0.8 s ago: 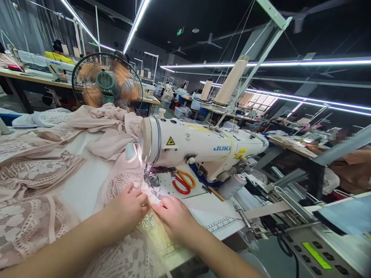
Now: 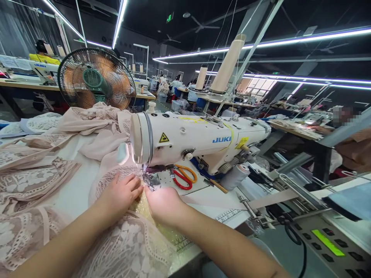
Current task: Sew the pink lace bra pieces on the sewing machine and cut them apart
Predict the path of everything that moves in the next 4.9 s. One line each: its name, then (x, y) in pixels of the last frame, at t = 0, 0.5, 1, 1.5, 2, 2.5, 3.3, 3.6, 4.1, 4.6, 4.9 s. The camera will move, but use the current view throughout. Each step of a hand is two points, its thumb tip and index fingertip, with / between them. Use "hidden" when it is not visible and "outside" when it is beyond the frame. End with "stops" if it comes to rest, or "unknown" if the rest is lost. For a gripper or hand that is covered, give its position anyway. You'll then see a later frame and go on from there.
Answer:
pink lace bra piece: (125, 218) (116, 209) (118, 213) (118, 209) (121, 209) (121, 208) (121, 208) (123, 206) (122, 204) (123, 204) (124, 199)
left hand: (131, 194)/(143, 189) (121, 182)/(132, 177) (145, 200)/(144, 209) (131, 190)/(130, 190) (126, 202)/(122, 200) (122, 197)/(135, 193) (134, 198)/(138, 194) (136, 194)/(139, 193) (134, 192)/(137, 190) (122, 189)/(136, 178) (142, 232)/(143, 203)
right hand: (156, 212)/(146, 186) (156, 210)/(147, 188) (152, 209)/(151, 212) (150, 230)/(145, 236) (157, 229)/(147, 215) (158, 222)/(146, 206) (162, 210)/(150, 201) (160, 209)/(149, 198) (160, 207)/(149, 195) (158, 205)/(151, 198) (165, 215)/(155, 208)

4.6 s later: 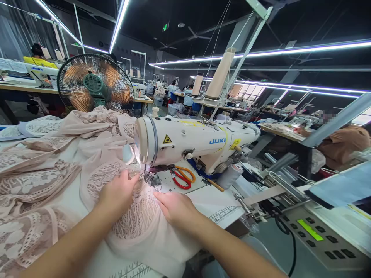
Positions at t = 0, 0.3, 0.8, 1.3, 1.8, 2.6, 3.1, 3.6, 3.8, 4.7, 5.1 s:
pink lace bra piece: (126, 204) (128, 198) (127, 192) (127, 182) (128, 172) (125, 168) (122, 164) (120, 161) (120, 159) (116, 151) (116, 148)
left hand: (126, 189)/(138, 179) (146, 229)/(146, 202) (134, 218)/(132, 189) (127, 204)/(128, 178) (124, 186)/(124, 165) (147, 200)/(149, 195) (147, 235)/(157, 212) (135, 217)/(150, 208) (133, 212)/(148, 203) (128, 199)/(143, 195) (129, 194)/(140, 190)
right hand: (161, 203)/(153, 197) (168, 213)/(157, 207) (165, 207)/(152, 196) (162, 205)/(150, 189) (165, 209)/(152, 194) (174, 218)/(166, 217) (184, 233)/(169, 229) (169, 219)/(159, 213) (165, 214)/(155, 206) (162, 210)/(149, 188) (163, 212)/(150, 190)

